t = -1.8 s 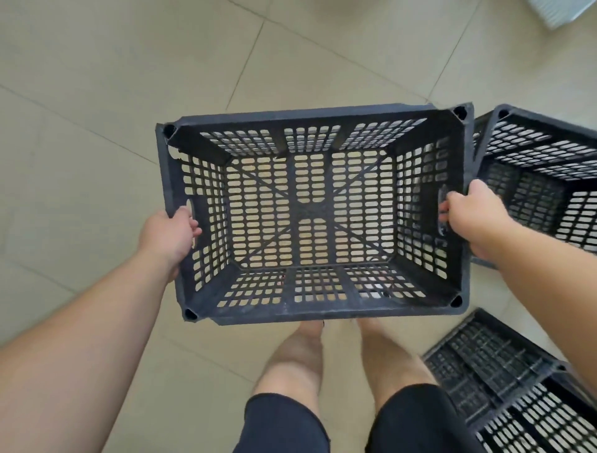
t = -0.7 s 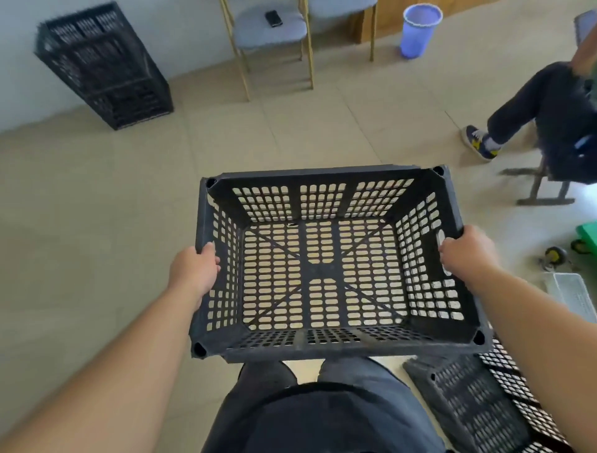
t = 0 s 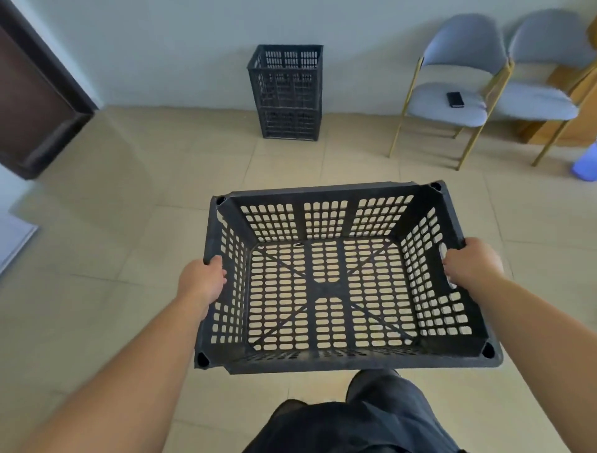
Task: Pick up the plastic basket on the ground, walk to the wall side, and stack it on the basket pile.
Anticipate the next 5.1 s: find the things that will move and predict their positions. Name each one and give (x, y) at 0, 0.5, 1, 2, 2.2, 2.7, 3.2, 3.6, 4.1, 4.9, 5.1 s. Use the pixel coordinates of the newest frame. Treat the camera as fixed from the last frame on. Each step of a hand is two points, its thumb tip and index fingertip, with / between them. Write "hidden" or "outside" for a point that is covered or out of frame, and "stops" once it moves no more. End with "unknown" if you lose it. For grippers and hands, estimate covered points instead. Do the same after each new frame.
black plastic basket: (331, 278) (292, 188) (251, 132) (255, 47) (254, 37) (258, 16) (276, 4) (277, 1) (281, 9) stops
left hand: (215, 257)/(223, 273) (191, 183)/(199, 198) (165, 127)/(172, 141) (194, 32)/(198, 44) (200, 25)/(202, 36) (215, 4)/(216, 11) outside/(237, 1) outside/(241, 4) (246, 7)/(247, 15) stops
right hand: (449, 255)/(451, 253) (369, 150)/(370, 151) (312, 93)/(315, 96) (304, 22)/(307, 25) (301, 15)/(303, 18) (301, 6)/(303, 8) outside outside (318, 2)/(322, 6) (320, 11)/(324, 11) (319, 12)/(322, 11)

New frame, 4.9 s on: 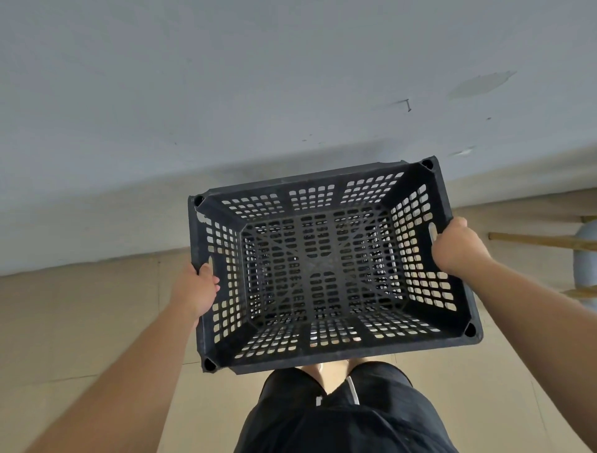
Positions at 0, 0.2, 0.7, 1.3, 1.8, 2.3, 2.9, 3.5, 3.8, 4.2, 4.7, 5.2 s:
black plastic basket: (325, 266) (322, 267) (324, 267) (325, 264) (326, 265) (327, 262) (328, 264) (315, 278) (344, 282) (344, 282) hidden hidden
left hand: (205, 263)/(207, 268) (202, 262)/(206, 268) (204, 266)/(208, 268) (205, 267)/(208, 270) (208, 274)/(208, 277) (208, 283)/(209, 290) (208, 283)/(208, 287) (302, 297)/(299, 262) (453, 372)/(447, 322) outside outside outside
right hand: (442, 241)/(453, 234) (442, 245)/(450, 240) (440, 234)/(446, 235) (437, 222)/(445, 226) (440, 228)/(446, 232) (438, 222)/(446, 227) (437, 226)/(447, 230) (454, 323)/(470, 286) (542, 431)/(569, 386) outside outside outside

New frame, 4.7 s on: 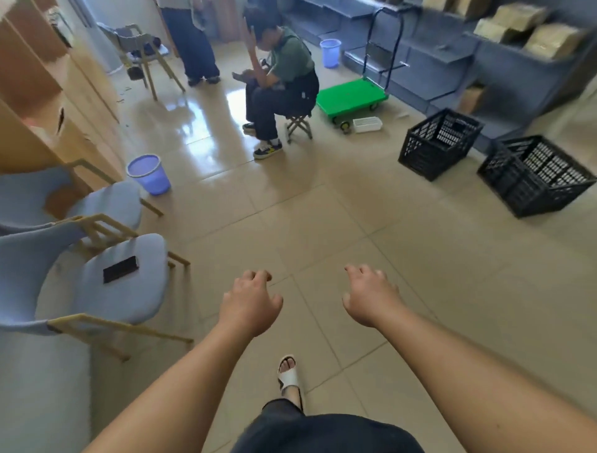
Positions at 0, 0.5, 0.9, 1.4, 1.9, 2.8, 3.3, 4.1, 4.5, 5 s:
left hand: (278, 291)/(267, 275) (348, 193)/(345, 185) (430, 159)/(427, 155) (494, 121)/(488, 119) (538, 77)/(532, 77) (585, 52)/(579, 54) (590, 59)/(584, 63) (553, 113)/(546, 116) (530, 133)/(524, 133) (523, 143)/(520, 145)
right hand: (344, 292)/(348, 265) (395, 214)/(406, 205) (481, 187)/(492, 183) (554, 137)/(561, 136) (588, 102)/(594, 104) outside outside outside (573, 168)/(580, 176) (573, 187)/(571, 191)

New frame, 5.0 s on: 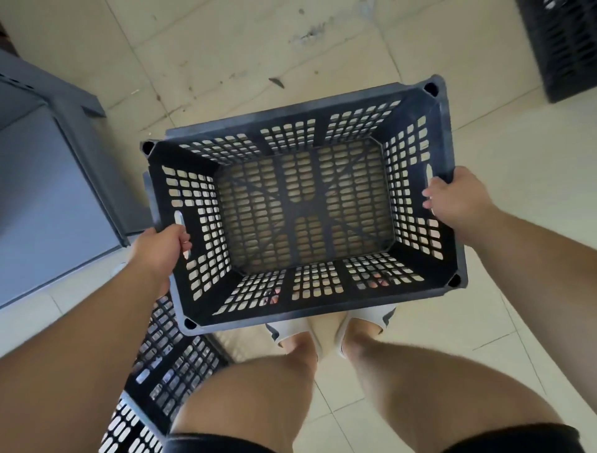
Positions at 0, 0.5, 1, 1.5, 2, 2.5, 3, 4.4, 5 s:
black plastic basket: (304, 205) (345, 240) outside hidden hidden hidden hidden hidden hidden
left hand: (182, 228)/(182, 229) (123, 240)/(139, 243) unknown
right hand: (433, 179)/(435, 181) outside/(581, 237) unknown

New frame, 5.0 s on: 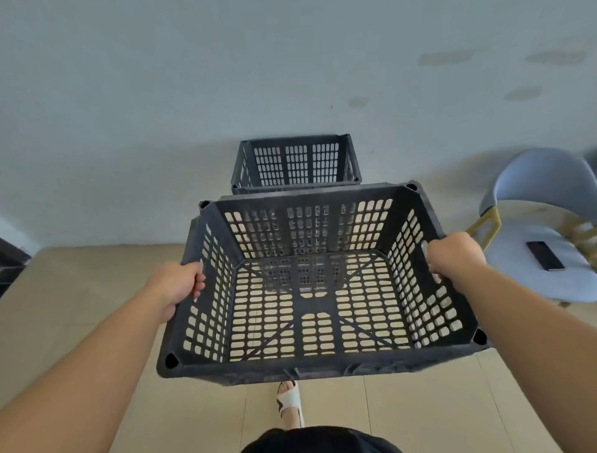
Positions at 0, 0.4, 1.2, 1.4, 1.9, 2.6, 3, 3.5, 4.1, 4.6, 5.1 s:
black plastic basket: (315, 288) (291, 175) (297, 104) (295, 100) (293, 101) (292, 108) (289, 110) (288, 109) (288, 111) (276, 116) (276, 116)
left hand: (199, 273)/(203, 282) (190, 149)/(193, 159) (217, 81)/(221, 93) (221, 80)/(224, 90) (225, 85)/(227, 92) (222, 91)/(225, 97) (222, 88)/(224, 99) (220, 88)/(223, 99) (218, 87)/(220, 100) (269, 85)/(264, 82) (329, 95)/(334, 88)
right hand: (434, 250)/(433, 257) (406, 141)/(402, 144) (375, 81)/(370, 84) (370, 77)/(365, 83) (365, 83)/(360, 83) (359, 93)/(362, 93) (364, 93)/(364, 92) (363, 86)/(364, 86) (360, 85)/(366, 85) (345, 82)/(354, 68) (363, 113)/(385, 107)

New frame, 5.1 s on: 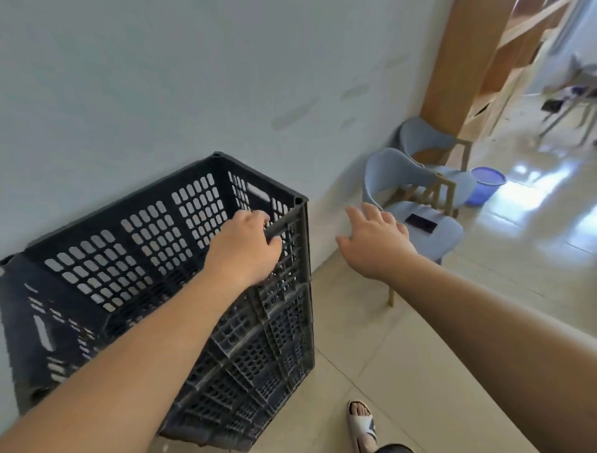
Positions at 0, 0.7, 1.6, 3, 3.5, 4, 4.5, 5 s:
left hand: (280, 232)/(267, 215) outside outside unknown
right hand: (340, 233)/(349, 210) outside outside unknown

